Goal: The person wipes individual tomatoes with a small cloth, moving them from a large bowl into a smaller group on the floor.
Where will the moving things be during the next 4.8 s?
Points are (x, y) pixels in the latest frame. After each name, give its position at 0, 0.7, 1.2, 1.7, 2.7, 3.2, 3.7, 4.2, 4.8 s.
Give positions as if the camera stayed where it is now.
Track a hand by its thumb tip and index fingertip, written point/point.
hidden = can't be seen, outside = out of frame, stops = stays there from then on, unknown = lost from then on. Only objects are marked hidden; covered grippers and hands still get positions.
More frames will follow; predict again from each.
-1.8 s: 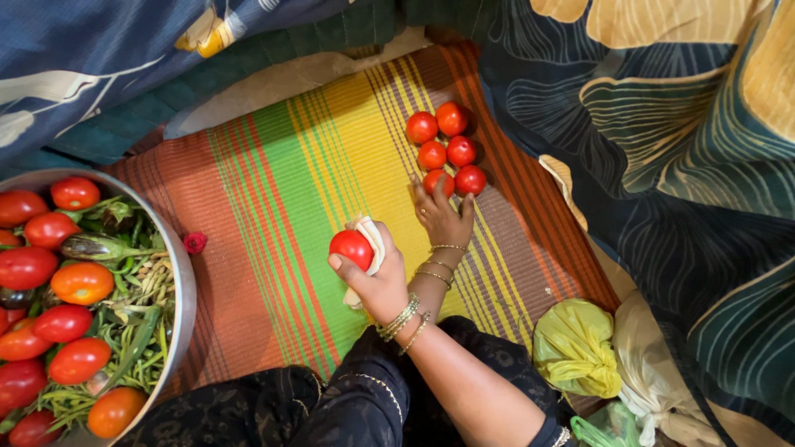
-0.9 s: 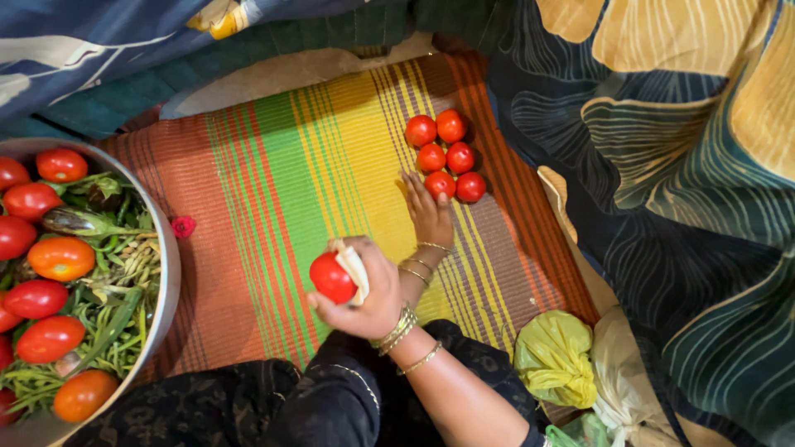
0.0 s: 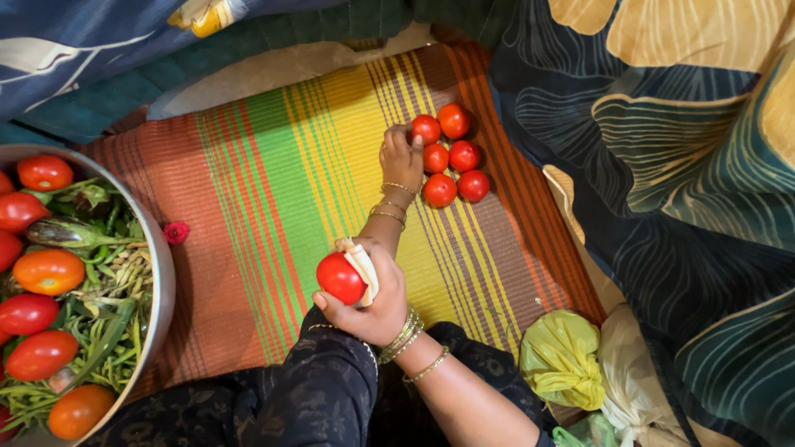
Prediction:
red tomato: (340, 277) (329, 281) (330, 280) (346, 266) (338, 263) (351, 251) (411, 272) (415, 286) (407, 306)
small white cloth: (364, 269) (353, 273) (354, 271) (370, 259) (362, 257) (364, 237) (421, 262) (423, 276) (422, 298)
left hand: (419, 138)/(410, 125) (452, 142)/(443, 122) (444, 144)/(435, 128) (443, 137)/(433, 113) (432, 141)/(396, 117) (453, 286)/(450, 246) (407, 349)/(401, 315) (398, 367)/(374, 352) outside
right hand: (317, 295)/(342, 244) (306, 301)/(334, 248) (307, 300)/(335, 246) (320, 282)/(349, 235) (313, 281)/(341, 234) (342, 269)/(356, 225) (401, 286)/(423, 254) (405, 302)/(424, 263) (399, 323)/(420, 281)

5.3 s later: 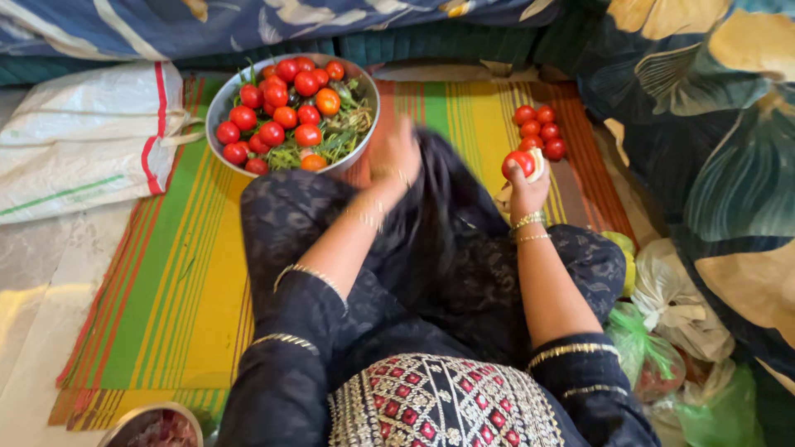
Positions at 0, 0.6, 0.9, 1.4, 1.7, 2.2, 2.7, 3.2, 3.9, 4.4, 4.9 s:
red tomato: (518, 165) (550, 139) (556, 137) (531, 147) (499, 169) (492, 172) (484, 170) (427, 183) (430, 189) (432, 199) (425, 198)
small white cloth: (534, 168) (570, 145) (572, 146) (521, 171) (500, 185) (492, 187) (484, 187) (442, 181) (438, 190) (438, 222) (432, 210)
left hand: (414, 140)/(406, 131) (455, 224)/(451, 205) (459, 187)/(447, 157) (425, 202)/(397, 187) (449, 197)/(436, 193) (424, 253)/(414, 252) (432, 243)/(426, 245) (433, 183)/(422, 177) (424, 180)/(426, 178) (434, 195)/(423, 193) (417, 181)/(420, 195)
right hand: (512, 163)/(530, 150) (548, 136)/(572, 122) (557, 131)/(583, 120) (539, 141)/(528, 142) (505, 160)/(504, 158) (498, 162)/(498, 162) (491, 158)/(489, 162) (434, 174)/(430, 179) (436, 177)/(435, 179) (449, 189)/(441, 206) (429, 183)/(425, 192)

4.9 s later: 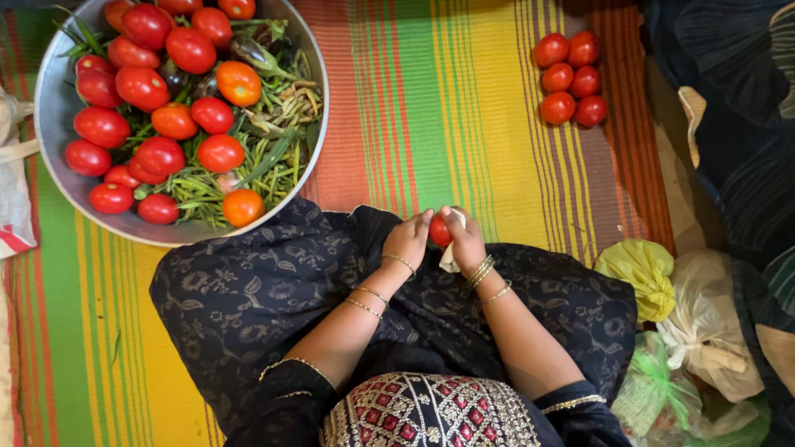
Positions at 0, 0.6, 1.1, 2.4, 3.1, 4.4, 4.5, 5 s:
red tomato: (441, 230) (443, 230) (437, 229) (432, 229) (437, 228) (431, 220) stops
small white cloth: (452, 250) (451, 256) (449, 253) (445, 247) (445, 246) (447, 241) (446, 240) (438, 227)
left hand: (429, 212)/(431, 217) (430, 212)/(433, 221) (447, 229)/(427, 227) (445, 230)/(434, 216) (446, 228)/(433, 210) (410, 205)/(417, 206) (407, 202)/(412, 200) (406, 202)/(403, 197)
right hand: (446, 210)/(439, 213) (460, 204)/(447, 218) (451, 208)/(443, 219) (446, 211)/(440, 219) (445, 209)/(436, 218) (449, 207)/(440, 205) (447, 208)/(438, 205) (415, 239)/(430, 209)

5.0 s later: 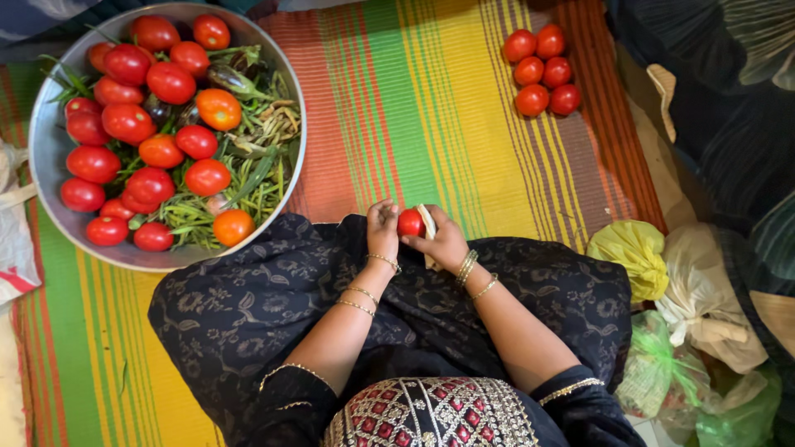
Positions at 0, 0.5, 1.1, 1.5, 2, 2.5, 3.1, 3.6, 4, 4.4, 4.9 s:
red tomato: (411, 223) (580, 122) (599, 109) (588, 104) (577, 127) stops
small white cloth: (427, 227) (562, 158) (588, 133) (581, 132) (581, 150) (593, 164) (572, 164) (514, 201) stops
orange-red tomato: (219, 109) (219, 109) (219, 109) (219, 109) (219, 109) (219, 109) (219, 109) (219, 109) (219, 109) (224, 92) (221, 89)
left hand: (395, 206)/(392, 201) (429, 217)/(425, 211) (421, 207)/(424, 207) (416, 207)/(425, 209) (448, 236)/(443, 237) (432, 280)/(420, 273) (424, 253)/(425, 244) (222, 131)/(211, 123) (251, 101)/(208, 78) (260, 96)/(200, 88) (257, 95)/(197, 81)
right hand: (406, 241)/(419, 211) (548, 140)/(567, 127) (564, 128)/(593, 122) (559, 127)/(589, 119) (601, 125)/(609, 127) (615, 137)/(620, 136) (579, 140)/(592, 125) (497, 197)/(505, 188) (491, 197)/(500, 198) (492, 195)/(501, 199) (499, 187)/(502, 176)

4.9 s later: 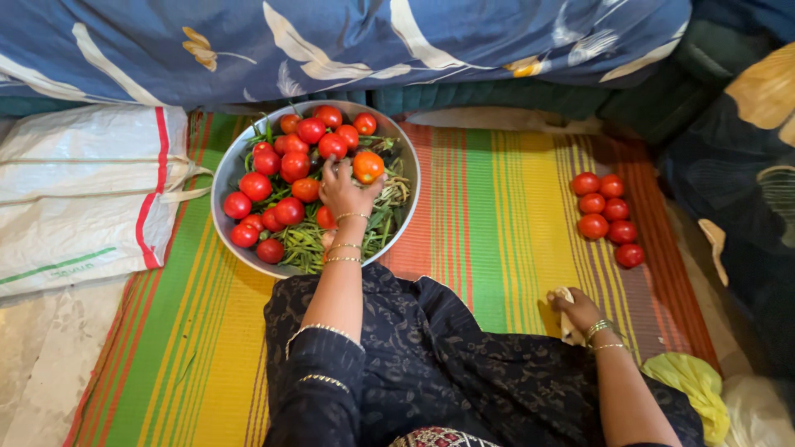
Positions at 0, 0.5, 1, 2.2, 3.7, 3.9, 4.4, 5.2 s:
small white cloth: (566, 313) (560, 299) (490, 329) (503, 334) (486, 353) (486, 355) (489, 355) (538, 357)
orange-red tomato: (368, 166) (467, 284) (473, 334) (484, 328) (478, 324) (479, 325) (484, 322) (494, 339)
left hand: (383, 177)/(350, 160) (446, 264)/(482, 296) (464, 313)/(459, 344) (467, 315)/(473, 341) (484, 341)/(474, 334) (487, 344)/(474, 335) (491, 349)/(474, 334) (511, 383)/(486, 303)
right hand: (551, 299)/(554, 292) (548, 293)/(574, 279) (479, 318)/(478, 314) (502, 303)/(494, 316) (496, 303)/(483, 314) (496, 302)/(485, 315) (501, 300)/(489, 311) (587, 317)/(523, 318)

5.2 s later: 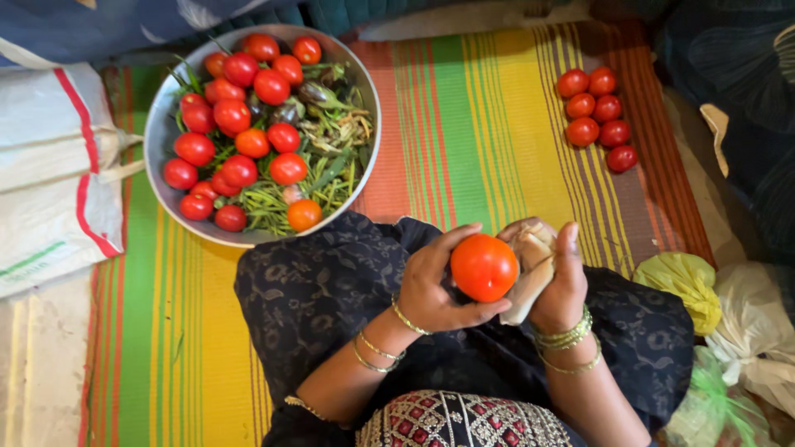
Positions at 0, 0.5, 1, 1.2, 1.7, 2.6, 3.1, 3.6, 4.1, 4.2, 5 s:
small white cloth: (530, 273) (523, 301) (507, 315) (512, 313) (512, 313) (514, 313) (527, 301) (526, 311) (507, 274) (507, 268) (484, 268)
orange-red tomato: (483, 267) (462, 284) (456, 280) (459, 283) (459, 284) (459, 283) (464, 290) (480, 278) (485, 292) (484, 289) (466, 266)
left hand: (505, 306)/(470, 227) (491, 320)/(449, 242) (475, 301)/(442, 253) (473, 299)/(448, 258) (475, 302)/(449, 257) (474, 302)/(450, 257) (483, 339)/(459, 247) (500, 308)/(472, 243) (495, 317)/(489, 259) (497, 316)/(486, 258) (464, 273)/(471, 250)
right hand: (581, 224)/(512, 235) (531, 291)/(544, 276) (501, 310)/(513, 304) (503, 308)/(516, 301) (497, 304)/(513, 299) (492, 302)/(508, 299) (534, 290)/(551, 286) (526, 307)/(546, 302) (505, 251)/(514, 251) (509, 243)/(513, 242) (493, 235)/(486, 233)

